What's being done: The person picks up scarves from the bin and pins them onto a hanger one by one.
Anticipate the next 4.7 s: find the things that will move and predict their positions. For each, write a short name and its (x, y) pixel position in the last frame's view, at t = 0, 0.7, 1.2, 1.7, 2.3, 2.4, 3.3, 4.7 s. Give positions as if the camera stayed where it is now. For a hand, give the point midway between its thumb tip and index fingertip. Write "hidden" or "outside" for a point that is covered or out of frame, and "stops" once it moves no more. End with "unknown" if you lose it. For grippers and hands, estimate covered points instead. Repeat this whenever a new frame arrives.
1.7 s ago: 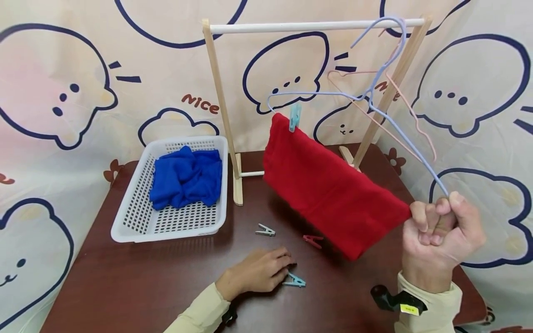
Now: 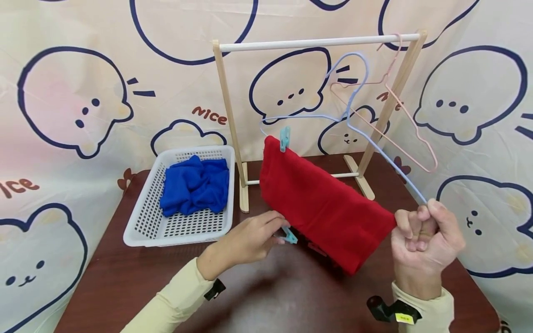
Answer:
teal clothespin: (289, 236) (301, 198) (315, 187) (329, 188) (344, 196) (344, 196) (338, 205) (370, 190)
teal clothespin: (285, 139) (273, 141) (268, 141) (262, 143) (254, 145) (253, 145) (242, 146) (280, 132)
red scarf: (325, 205) (319, 211) (317, 214) (313, 220) (307, 225) (305, 225) (297, 229) (315, 196)
light blue hanger: (346, 117) (334, 119) (327, 119) (319, 120) (309, 121) (307, 121) (294, 120) (336, 110)
left hand: (281, 234) (290, 197) (305, 185) (322, 185) (339, 195) (339, 195) (335, 200) (265, 225)
right hand: (429, 211) (418, 209) (410, 211) (405, 211) (396, 210) (394, 208) (377, 200) (409, 200)

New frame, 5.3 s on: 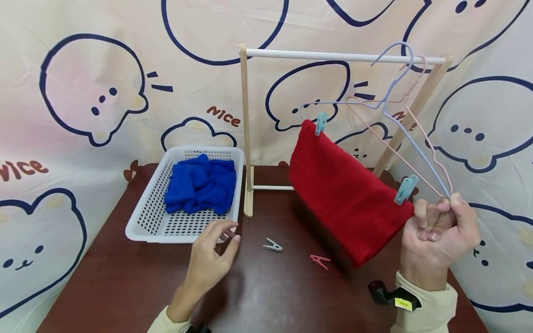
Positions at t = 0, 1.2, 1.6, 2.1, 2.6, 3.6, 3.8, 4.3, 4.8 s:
teal clothespin: (406, 190) (400, 155) (395, 156) (383, 163) (371, 167) (381, 164) stops
teal clothespin: (321, 124) (332, 108) (330, 114) (322, 121) (324, 116) stops
red scarf: (348, 194) (351, 174) (350, 176) (342, 179) (332, 175) (339, 172) stops
light blue hanger: (382, 105) (383, 88) (378, 94) (366, 101) stops
left hand: (232, 230) (181, 229) (160, 218) (151, 208) (154, 203) (154, 192) (155, 189) (153, 186) (152, 191)
right hand: (446, 203) (430, 161) (419, 159) (404, 168) (384, 173) unknown

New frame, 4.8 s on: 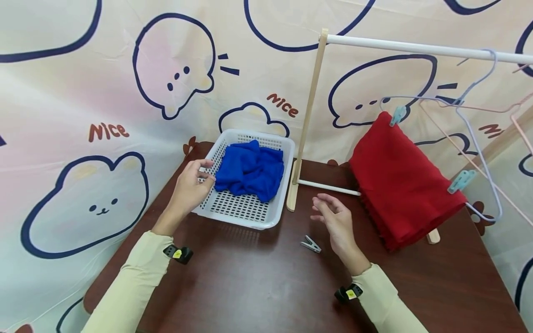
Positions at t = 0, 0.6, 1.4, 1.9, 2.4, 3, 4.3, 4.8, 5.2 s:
left hand: (208, 169) (208, 167) (207, 160) (209, 157) (211, 154) (215, 157) (225, 165) (230, 171) (235, 168)
right hand: (312, 199) (291, 198) (272, 200) (270, 202) stops

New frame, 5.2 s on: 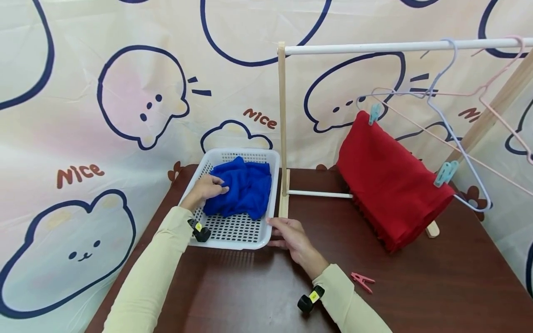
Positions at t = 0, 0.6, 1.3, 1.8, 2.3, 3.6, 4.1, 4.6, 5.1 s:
blue scarf: (239, 188) (239, 188) (238, 187) (236, 186) (236, 188) (238, 189) (231, 184) (225, 178) (221, 172)
left hand: (220, 187) (221, 182) (211, 177) (202, 167) (195, 164) (203, 177) (201, 160) (200, 138) (194, 122)

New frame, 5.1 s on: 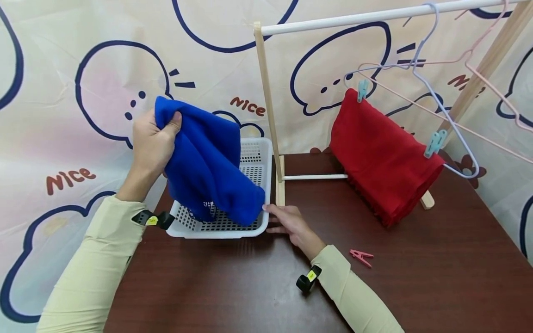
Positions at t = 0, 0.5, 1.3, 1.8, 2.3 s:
blue scarf: (208, 165) (204, 159) (201, 155) (207, 152) (210, 144)
left hand: (175, 116) (167, 97) (153, 84) (162, 77) (163, 63)
right hand: (258, 209) (259, 210) (273, 211) (309, 209) (344, 208)

